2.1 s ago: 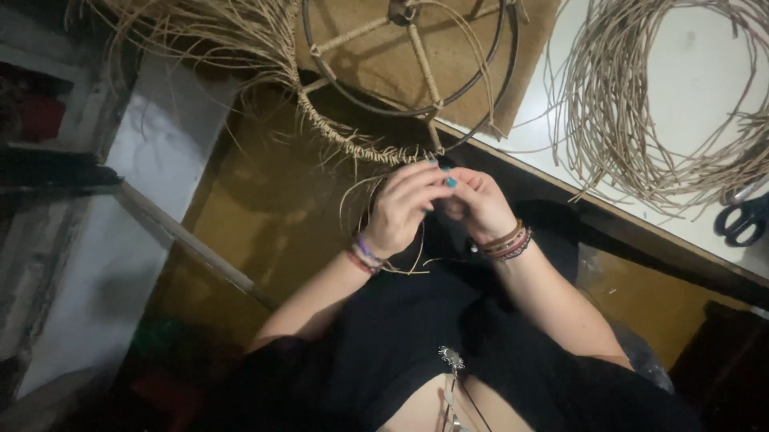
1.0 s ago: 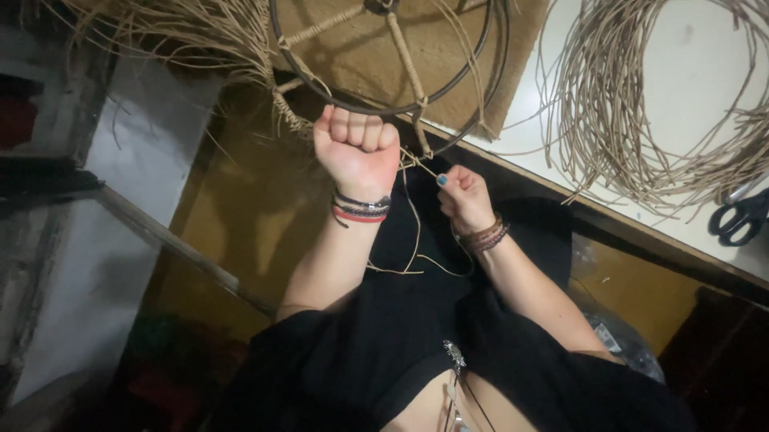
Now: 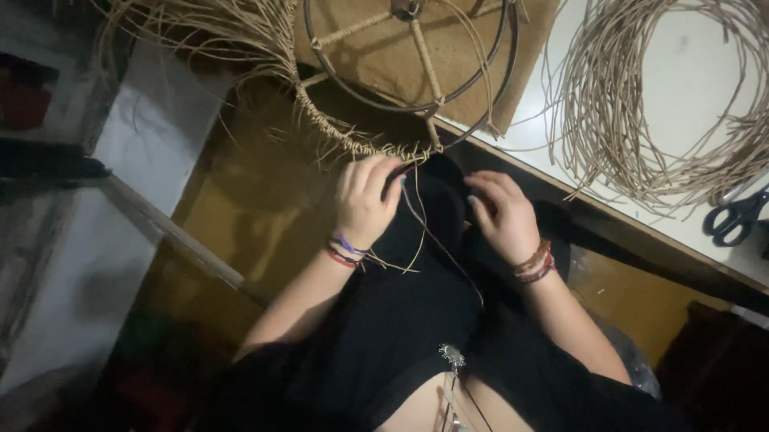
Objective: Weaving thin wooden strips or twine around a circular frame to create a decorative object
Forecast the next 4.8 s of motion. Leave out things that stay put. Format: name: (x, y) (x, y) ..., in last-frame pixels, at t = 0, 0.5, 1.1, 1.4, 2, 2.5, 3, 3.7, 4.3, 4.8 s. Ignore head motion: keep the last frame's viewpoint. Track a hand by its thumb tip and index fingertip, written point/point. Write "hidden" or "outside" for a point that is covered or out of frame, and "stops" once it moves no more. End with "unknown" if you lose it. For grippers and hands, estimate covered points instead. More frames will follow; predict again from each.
tan twine strand: (406, 168) (386, 162) (375, 148) (375, 148) (375, 148) hidden hidden (382, 186) (360, 160) (374, 161)
left hand: (404, 175)/(402, 160) (394, 182)/(396, 172) (381, 159)/(375, 145) (364, 148)/(356, 139) (404, 152)/(402, 124) (420, 149)/(418, 140) (424, 154)/(420, 149) (372, 133)/(372, 113) (375, 210)/(361, 176) (377, 173)/(382, 175)
right hand: (473, 202)/(467, 181) (432, 147)/(419, 136) (430, 143)/(423, 136) (428, 141)/(419, 137) (436, 144)/(439, 123) (437, 143)/(446, 129) (440, 141)/(435, 134) (436, 140)/(439, 136) (388, 155)/(385, 140) (387, 160)/(386, 148)

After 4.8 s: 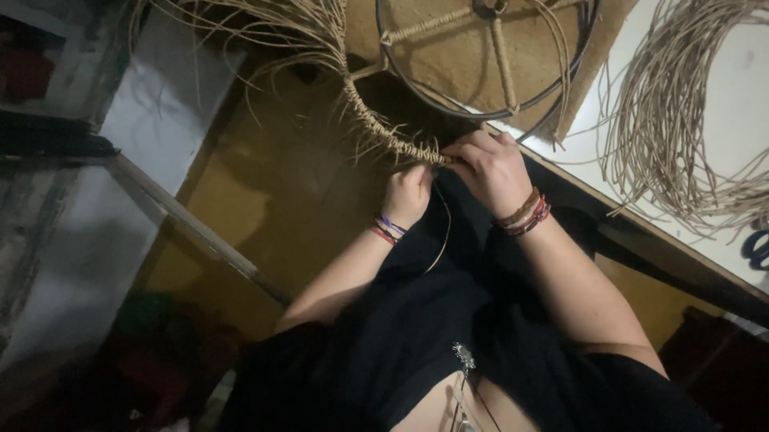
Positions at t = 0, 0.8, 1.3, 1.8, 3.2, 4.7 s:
tan twine strand: hidden hidden hidden hidden (725, 161) (604, 285)
left hand: (425, 175)/(430, 177) (428, 160)/(414, 144) (469, 172)/(464, 143) (540, 186)/(547, 172) (734, 56)/(748, 63) (600, 202)/(621, 190)
right hand: (448, 167)/(451, 155) (458, 162)/(449, 144) (458, 165)/(461, 133) (607, 212)/(603, 199) (706, 204)/(701, 172) (600, 289)/(592, 284)

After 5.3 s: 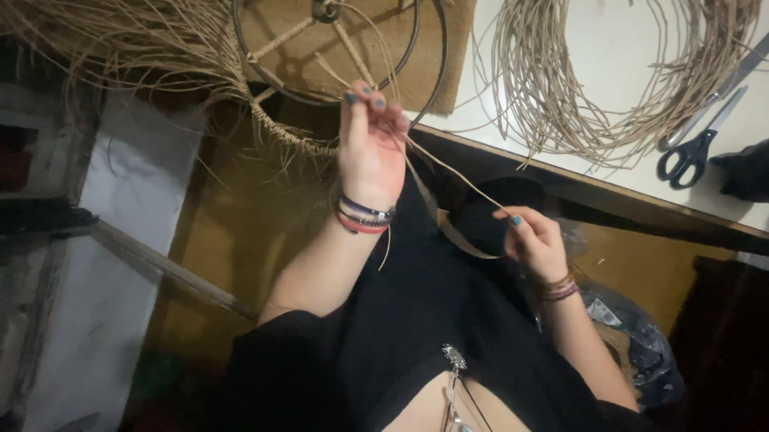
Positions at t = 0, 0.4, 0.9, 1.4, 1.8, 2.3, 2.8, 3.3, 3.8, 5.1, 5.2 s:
tan twine strand: (495, 206) (473, 227) (470, 219) (373, 136) (352, 126) (380, 155) (381, 143) (369, 157) (365, 155) (363, 155) (370, 164)
left hand: (351, 98)/(363, 91) (351, 98)/(359, 90) (338, 134)/(354, 114) (393, 173)/(381, 152) (394, 174)/(378, 144) (387, 187)/(390, 189) (383, 134)/(384, 136) (352, 168)/(361, 161) (392, 187)/(389, 151) (317, 157)/(332, 198) (357, 191)/(369, 225)
right hand: (517, 219)/(499, 216) (487, 239)/(485, 241) (495, 229)/(488, 235) (395, 146)/(383, 134) (375, 130)/(374, 130) (399, 178)/(388, 173) (399, 152)/(396, 133) (394, 165)/(386, 169) (390, 162)/(381, 166) (392, 177)/(380, 175) (392, 179)/(376, 181)

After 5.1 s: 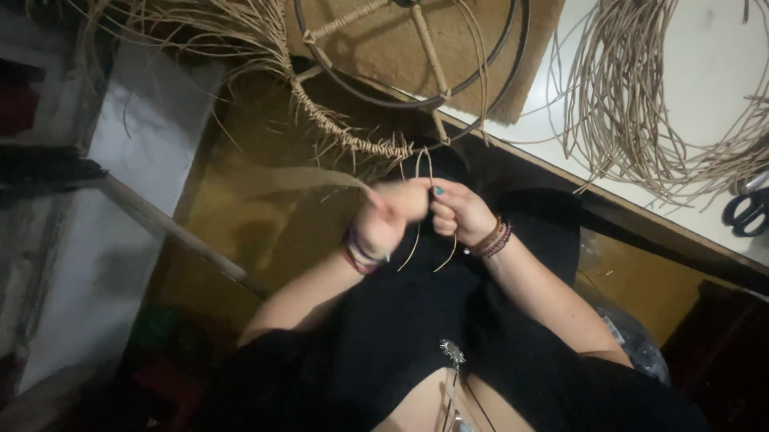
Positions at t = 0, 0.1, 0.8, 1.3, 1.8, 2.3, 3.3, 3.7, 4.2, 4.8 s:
tan twine strand: (427, 175) (429, 182) (430, 178) (402, 165) (388, 168) (381, 203) stops
tan twine strand: hidden hidden hidden hidden hidden hidden (578, 261) (542, 274) (544, 258) (534, 251)
left hand: (382, 178)/(388, 221) (414, 214)/(416, 246) (420, 156)/(437, 172) (387, 172)/(393, 187) (381, 180)/(371, 191) (511, 194)/(528, 180) (501, 138)/(512, 167) (468, 158)/(487, 150) (554, 237)/(574, 230) (534, 229)/(542, 248)
right hand: (437, 187)/(424, 184) (436, 190)/(419, 189) (439, 190)/(445, 160) (426, 146)/(426, 146) (428, 142)/(399, 139) (607, 115)/(599, 100) (678, 213)/(653, 188) (633, 250)/(624, 242) (540, 259)/(534, 254) (540, 252)/(531, 250)

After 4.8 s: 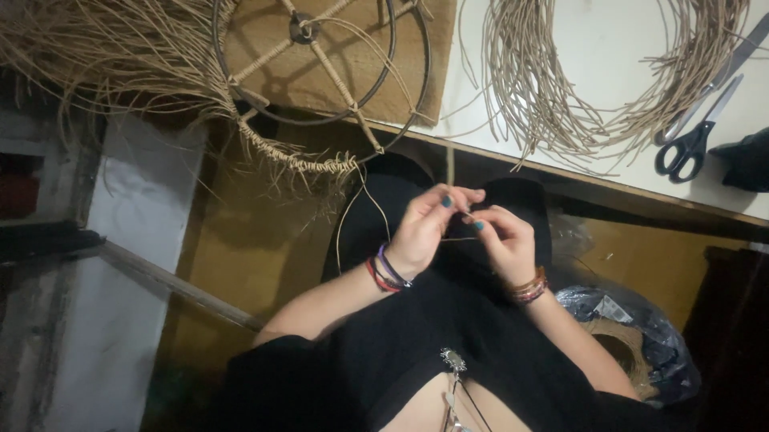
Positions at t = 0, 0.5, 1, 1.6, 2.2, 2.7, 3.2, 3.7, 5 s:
tan twine strand: (464, 218) (437, 218) (437, 209) (357, 159) (371, 178) (371, 183) (363, 172) (374, 171) (370, 223)
left hand: (452, 195)/(464, 212) (395, 162)/(411, 168) (389, 185)/(413, 174) (388, 183)/(376, 169) (358, 184)/(368, 185) (325, 128)/(337, 126) (358, 197)/(364, 176) (282, 124)/(295, 151) (368, 211)/(369, 204)
right hand: (475, 221)/(468, 222) (459, 238)/(454, 239) (468, 219)/(457, 218) (356, 144)/(361, 148) (381, 203)/(377, 191) (381, 183)/(376, 183) (372, 177)/(365, 182) (389, 177)/(397, 187) (405, 203)/(391, 195)

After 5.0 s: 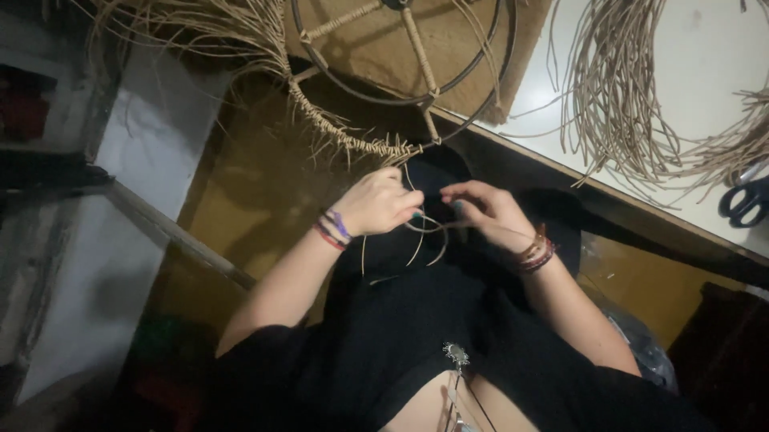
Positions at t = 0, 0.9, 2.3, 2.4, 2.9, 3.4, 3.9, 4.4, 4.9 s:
tan twine strand: (415, 218) (363, 198) (363, 198) (363, 198) (363, 198) (363, 198) hidden hidden hidden
tan twine strand: hidden hidden (493, 241) (509, 259) (514, 238) (487, 227) (479, 216) (411, 174) (407, 154)
left hand: (419, 208)/(418, 200) (536, 206)/(549, 203) (375, 129)/(398, 135) (450, 168)/(466, 161) (514, 209)/(533, 211) (400, 129)/(414, 125) (348, 169)/(384, 173) (429, 187)/(418, 151) (426, 175)/(421, 156)
right hand: (459, 205)/(445, 194) (625, 18)/outside (586, 235)/(569, 243) (562, 234)/(546, 238) (522, 235)/(505, 237) (519, 260)/(501, 264) (508, 239)/(504, 239) (434, 138)/(425, 129) (416, 149)/(419, 135)

